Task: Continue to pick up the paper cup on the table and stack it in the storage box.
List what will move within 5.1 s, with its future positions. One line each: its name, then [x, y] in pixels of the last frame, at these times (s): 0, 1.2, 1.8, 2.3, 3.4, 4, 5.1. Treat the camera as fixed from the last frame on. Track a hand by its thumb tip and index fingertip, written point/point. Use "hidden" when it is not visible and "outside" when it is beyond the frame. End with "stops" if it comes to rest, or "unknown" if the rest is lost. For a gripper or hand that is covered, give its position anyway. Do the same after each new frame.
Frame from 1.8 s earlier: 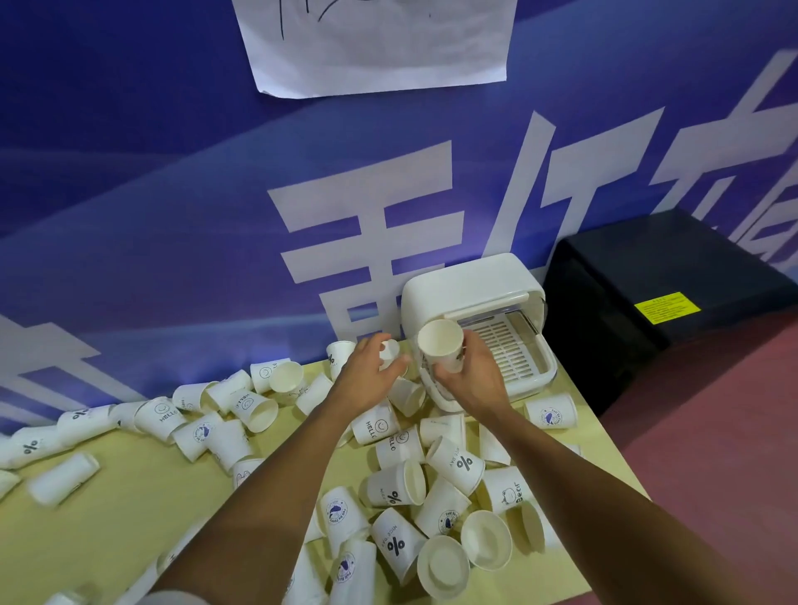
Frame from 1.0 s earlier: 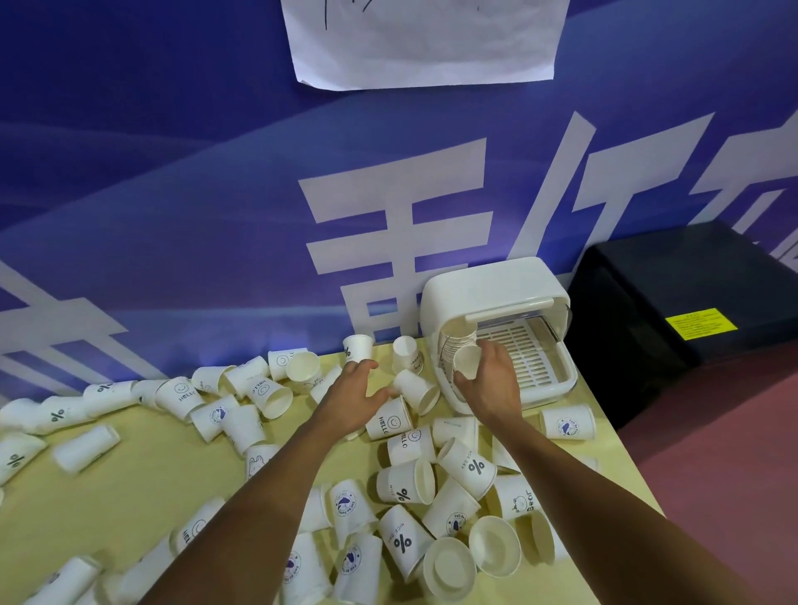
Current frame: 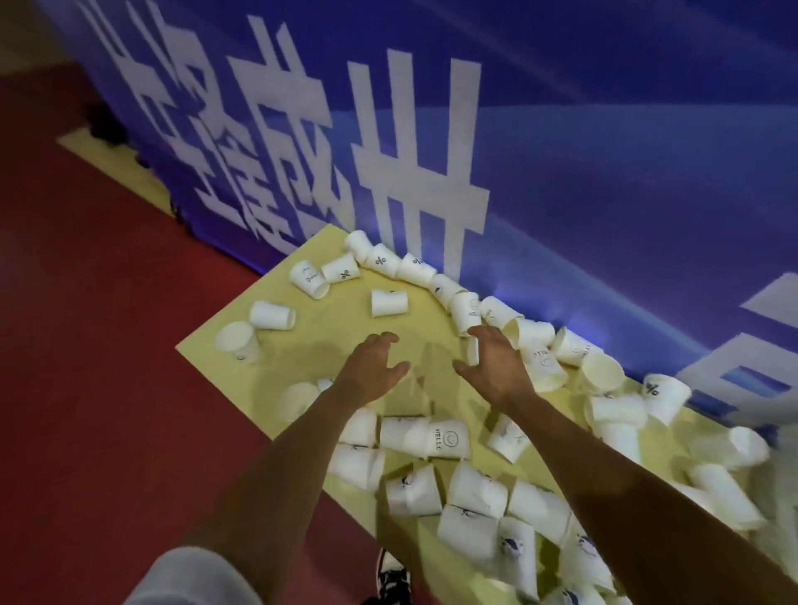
white printed paper cup: [389, 302] [389, 302] [382, 312] [392, 320] outside outside hidden
paper cup with blue logo: [272, 316] [272, 316] [263, 315] [338, 313] [747, 472] [764, 493] outside
left hand: [409, 367]/[395, 345] [281, 327]/[293, 300] [278, 325]/[292, 310] [337, 324]/[331, 291] [763, 493]/[727, 439] [781, 519]/[740, 474] [746, 528]/[729, 494]
right hand: [455, 364]/[470, 331] [373, 320]/[384, 291] [382, 324]/[384, 293] [383, 330]/[402, 309] outside outside outside

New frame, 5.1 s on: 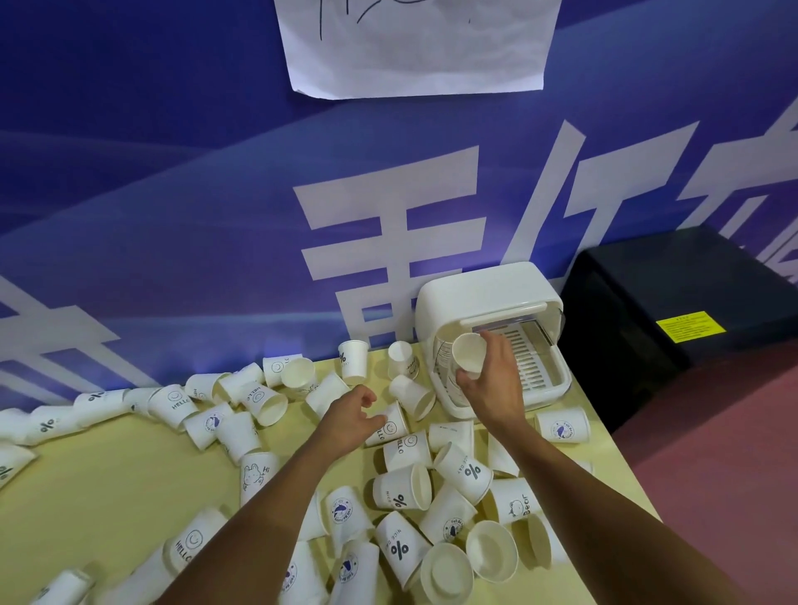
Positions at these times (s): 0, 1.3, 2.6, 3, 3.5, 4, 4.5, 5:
HELLO smiley paper cup: [388, 425] [388, 425] [388, 425] [388, 418] [370, 415] [354, 413] [416, 408] [407, 413]
paper cup with percent sign: [401, 488] [401, 488] [401, 488] [402, 487] [396, 478] [419, 408] [513, 380] [498, 361]
left hand: [386, 416]/[375, 401] [379, 433]/[367, 418] [374, 441]/[375, 405] [379, 437]/[377, 407] [365, 435]/[354, 407] [356, 436]/[338, 402] [417, 437]/[405, 405] [412, 439]/[396, 409]
right hand: [456, 371]/[479, 335] [448, 383]/[472, 355] [403, 497]/[415, 457] [409, 496]/[414, 453] [408, 496]/[413, 453] [404, 425]/[439, 389] [496, 389]/[528, 360] [492, 379]/[516, 348]

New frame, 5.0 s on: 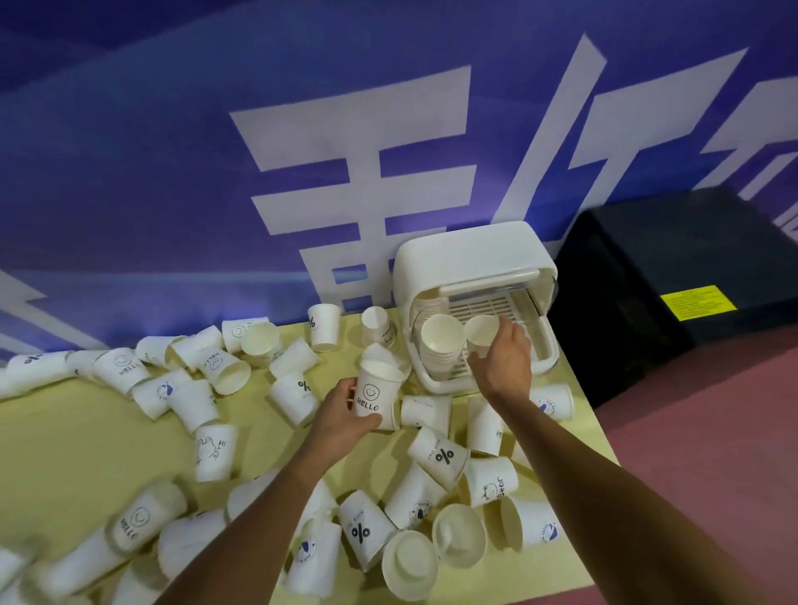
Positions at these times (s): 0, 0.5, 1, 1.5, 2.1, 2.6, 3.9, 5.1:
HELLO smiley paper cup: [377, 389] [366, 393] [382, 389] [463, 368] [489, 335] [477, 348] hidden hidden
paper cup with percent sign: [481, 333] [480, 340] [476, 355] hidden hidden hidden hidden hidden
left hand: [380, 418]/[365, 384] [370, 423]/[355, 390] [386, 418]/[372, 382] [430, 424]/[411, 380] [394, 422]/[389, 403] [383, 426]/[377, 410] [83, 456]/[76, 442] outside
right hand: [473, 353]/[502, 320] [476, 366]/[500, 337] [463, 365]/[485, 344] [439, 378]/[475, 347] [472, 349]/[507, 315] [461, 364]/[490, 337] [172, 388]/[189, 353] outside

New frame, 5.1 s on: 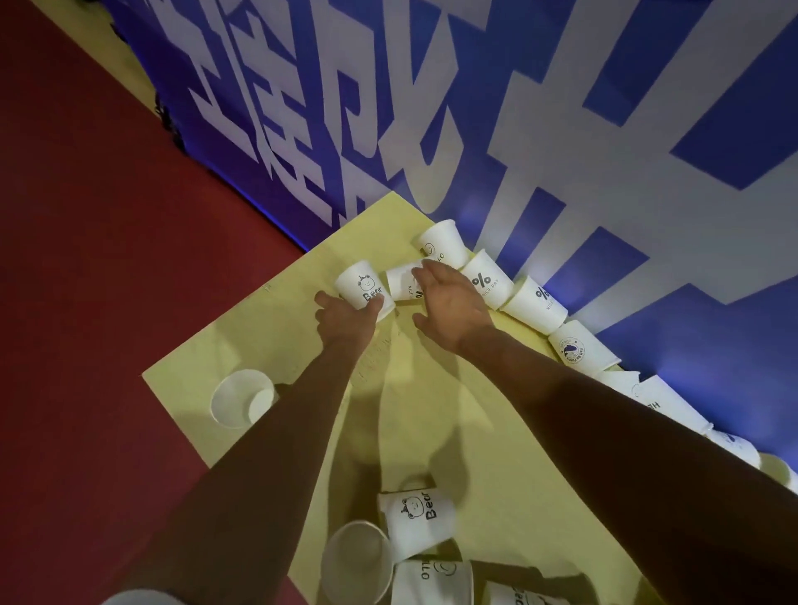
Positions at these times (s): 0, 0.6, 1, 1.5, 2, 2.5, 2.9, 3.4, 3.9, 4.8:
Beer cartoon paper cup: [364, 288] [365, 293] [437, 335] outside hidden hidden hidden hidden hidden hidden
paper cup with percent sign: [405, 282] [418, 295] [509, 323] outside outside outside outside outside hidden hidden
left hand: [380, 296]/[325, 298] [383, 307]/[334, 292] [444, 340]/[408, 310] [740, 540]/[683, 463] outside outside outside outside outside outside
right hand: [415, 315]/[419, 267] [428, 312]/[430, 275] [495, 352]/[527, 306] outside outside outside outside outside unknown

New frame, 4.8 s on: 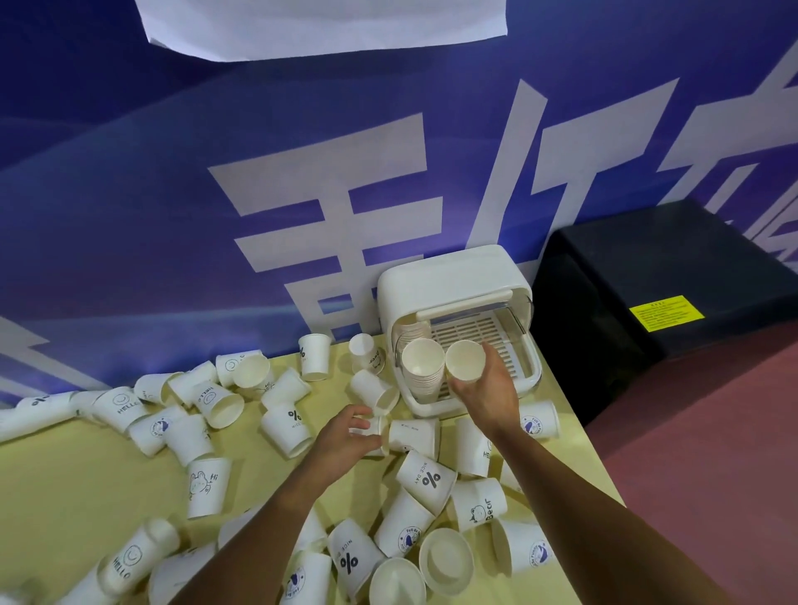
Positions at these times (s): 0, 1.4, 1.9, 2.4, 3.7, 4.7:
Beer cartoon paper cup: [465, 362] hidden hidden hidden [370, 383] hidden
paper cup with percent sign: outside outside outside [8, 423] [82, 377] [364, 399]
paper cup with percent sign: [45, 409] [45, 409] [45, 409] [31, 412] [174, 361] [474, 341]
left hand: [382, 438]/[374, 414] outside outside outside [85, 395]/[64, 369] [364, 407]/[344, 379]
right hand: [447, 377]/[483, 344] [36, 474]/[54, 429] [24, 445]/[36, 409] [40, 423]/[37, 396] [170, 390]/[191, 361] [461, 369]/[489, 321]

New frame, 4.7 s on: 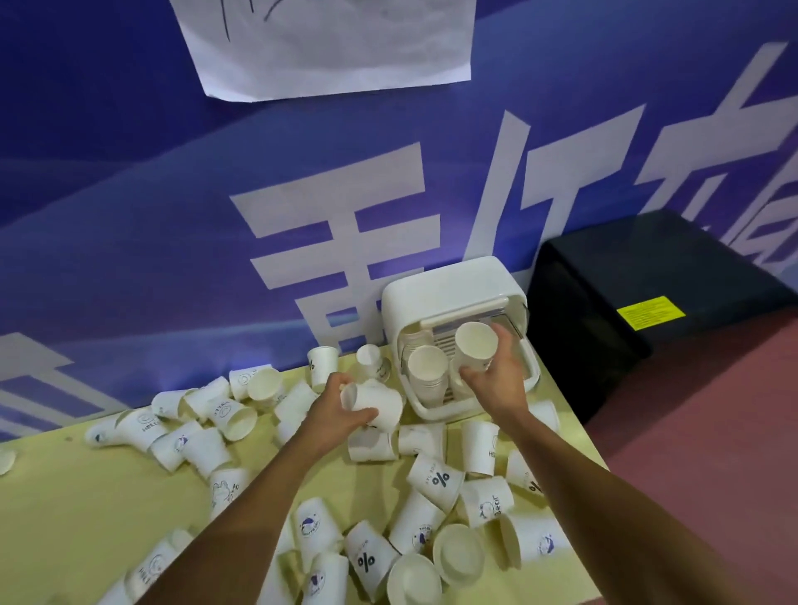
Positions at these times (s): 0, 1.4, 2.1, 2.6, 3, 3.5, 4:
paper cup with percent sign: [374, 404] [382, 396] [492, 352] [467, 359] [470, 367] [470, 367] hidden
paper cup with percent sign: [475, 346] [462, 373] [462, 373] hidden hidden hidden hidden
left hand: [375, 411]/[355, 386] [375, 410]/[364, 398] [380, 417]/[372, 409] [354, 427]/[347, 420] [332, 428]/[324, 422] [158, 488]/[152, 486] [3, 558]/outside
right hand: [464, 371]/[488, 327] [390, 383]/[412, 366] [468, 360]/[509, 336] [452, 375]/[483, 339] [411, 385]/[422, 357] [248, 429]/[261, 393] [113, 473]/[129, 433]

